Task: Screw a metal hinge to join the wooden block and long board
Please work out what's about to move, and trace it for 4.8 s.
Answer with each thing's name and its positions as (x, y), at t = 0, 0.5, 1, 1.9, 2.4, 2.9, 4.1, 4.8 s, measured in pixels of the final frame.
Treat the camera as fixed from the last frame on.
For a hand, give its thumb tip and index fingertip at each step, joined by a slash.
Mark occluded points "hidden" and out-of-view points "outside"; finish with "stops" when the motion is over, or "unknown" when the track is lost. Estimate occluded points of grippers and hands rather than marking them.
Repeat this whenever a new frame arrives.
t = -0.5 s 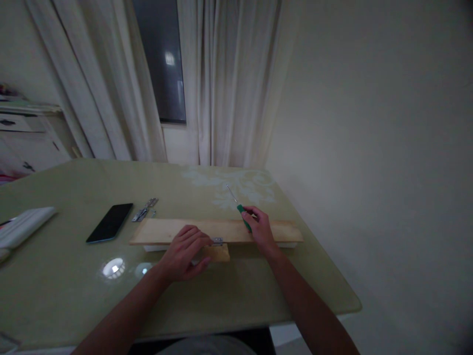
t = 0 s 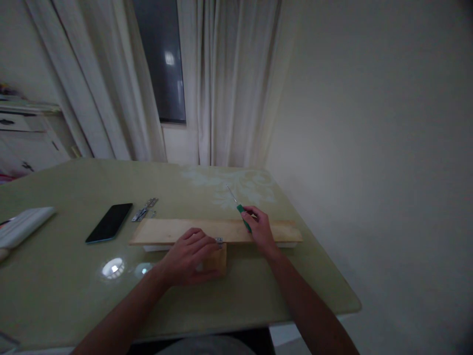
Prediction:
green-handled screwdriver: (241, 210) (240, 210) (240, 209) (240, 209) (240, 210) (240, 209) (241, 197) (245, 200)
small wooden block with hinge: (214, 259) (218, 250) (215, 228) (217, 248) (216, 228) (214, 258) stops
left hand: (217, 269)/(220, 250) (213, 264)/(228, 260) (210, 223)/(212, 214) (215, 267)/(232, 259) (213, 218)/(213, 209) (207, 221)/(209, 217) (215, 243)/(217, 227) (209, 226)/(212, 223)
right hand: (242, 212)/(240, 210) (241, 212)/(240, 210) (241, 212)/(239, 211) (241, 213)/(239, 211) (241, 213)/(239, 211) (241, 212)/(240, 210) (229, 186)/(240, 185) (233, 182)/(244, 182)

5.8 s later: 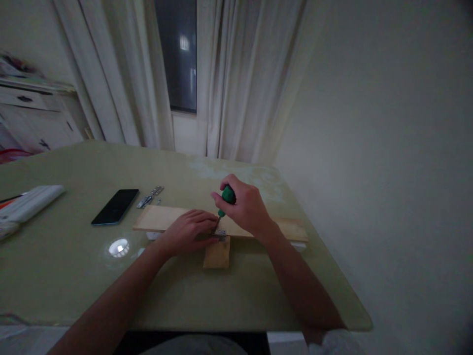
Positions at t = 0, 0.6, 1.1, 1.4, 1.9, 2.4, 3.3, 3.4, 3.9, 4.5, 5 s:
left hand: (216, 239)/(218, 231) (216, 239)/(216, 233) (217, 236)/(213, 234) (217, 236)/(213, 234) (216, 235)/(215, 233) (216, 236)/(213, 233) (218, 237)/(212, 233) (217, 238)/(213, 232) (213, 239)/(211, 226) (210, 239)/(210, 220) (211, 239)/(210, 221)
right hand: (213, 194)/(223, 192) (215, 194)/(222, 194) (219, 198)/(220, 197) (219, 198)/(220, 196) (213, 199)/(215, 198) (209, 197)/(215, 196) (217, 197)/(211, 186) (216, 195)/(212, 185) (215, 190)/(226, 189) (215, 198)/(215, 194) (212, 199)/(210, 195)

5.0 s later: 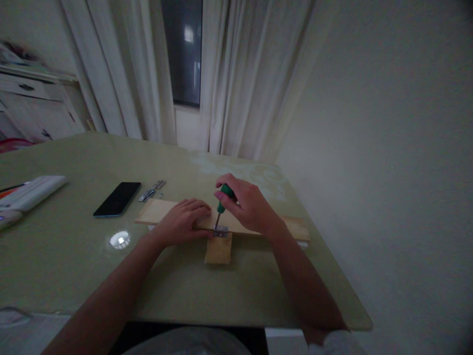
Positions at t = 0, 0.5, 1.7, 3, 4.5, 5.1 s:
green-handled screwdriver: (222, 204) (225, 204) (225, 202) (225, 203) (223, 212) (222, 214)
left hand: (212, 235)/(212, 216) (218, 223)/(219, 219) (218, 220)/(223, 220) (214, 226)/(218, 228) (212, 225)/(217, 225) (212, 225)/(214, 225)
right hand: (216, 195)/(214, 191) (220, 190)/(218, 183) (216, 192)/(220, 181) (218, 199)/(221, 196) (211, 217)/(216, 214) (207, 220)/(214, 215)

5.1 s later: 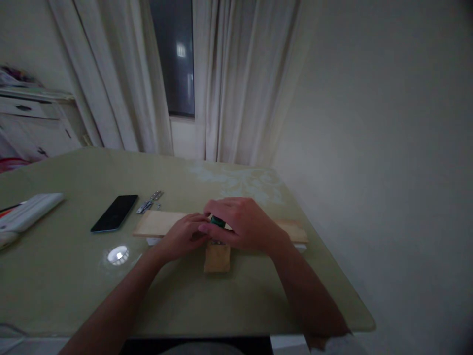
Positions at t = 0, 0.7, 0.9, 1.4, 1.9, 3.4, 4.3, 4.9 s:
right hand: (202, 229)/(209, 223) (209, 226)/(205, 221) (210, 226)/(206, 220) (210, 226)/(206, 220) (210, 225)/(206, 220) (204, 225)/(208, 218) (204, 221)/(201, 212) (204, 221)/(216, 217)

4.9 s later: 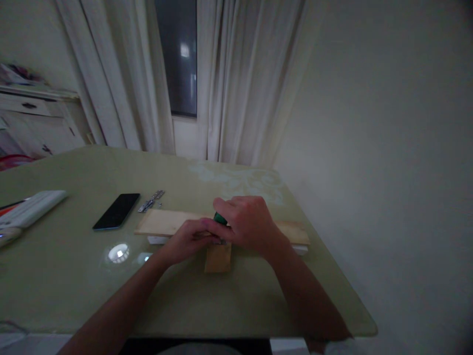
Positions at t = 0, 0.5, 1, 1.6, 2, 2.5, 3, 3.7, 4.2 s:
green-handled screwdriver: (220, 219) (215, 225) (218, 229) (207, 235) (213, 226) (217, 229) (220, 226) (216, 235) (218, 236)
right hand: (206, 221)/(218, 217) (202, 227)/(212, 224) (208, 232)/(210, 228) (198, 243)/(199, 232) (207, 234)/(207, 228) (206, 232)/(213, 225) (206, 226)/(219, 222) (202, 242)/(204, 231) (206, 247)/(203, 230)

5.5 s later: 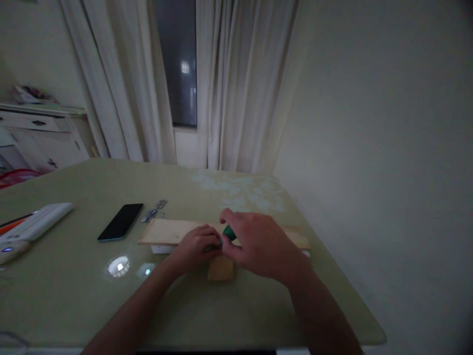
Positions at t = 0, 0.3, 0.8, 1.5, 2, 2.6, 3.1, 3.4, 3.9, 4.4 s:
green-handled screwdriver: (228, 235) (216, 243) (218, 237) (213, 236) (222, 228) (223, 228) (222, 229) (221, 231) (220, 235) (219, 239)
right hand: (221, 236)/(221, 225) (207, 246)/(209, 237) (212, 238)/(212, 234) (208, 235)/(211, 232) (216, 227)/(218, 225) (219, 226)/(219, 224) (219, 226)/(220, 224) (218, 226)/(220, 224) (207, 238)/(212, 235) (198, 247)/(213, 234)

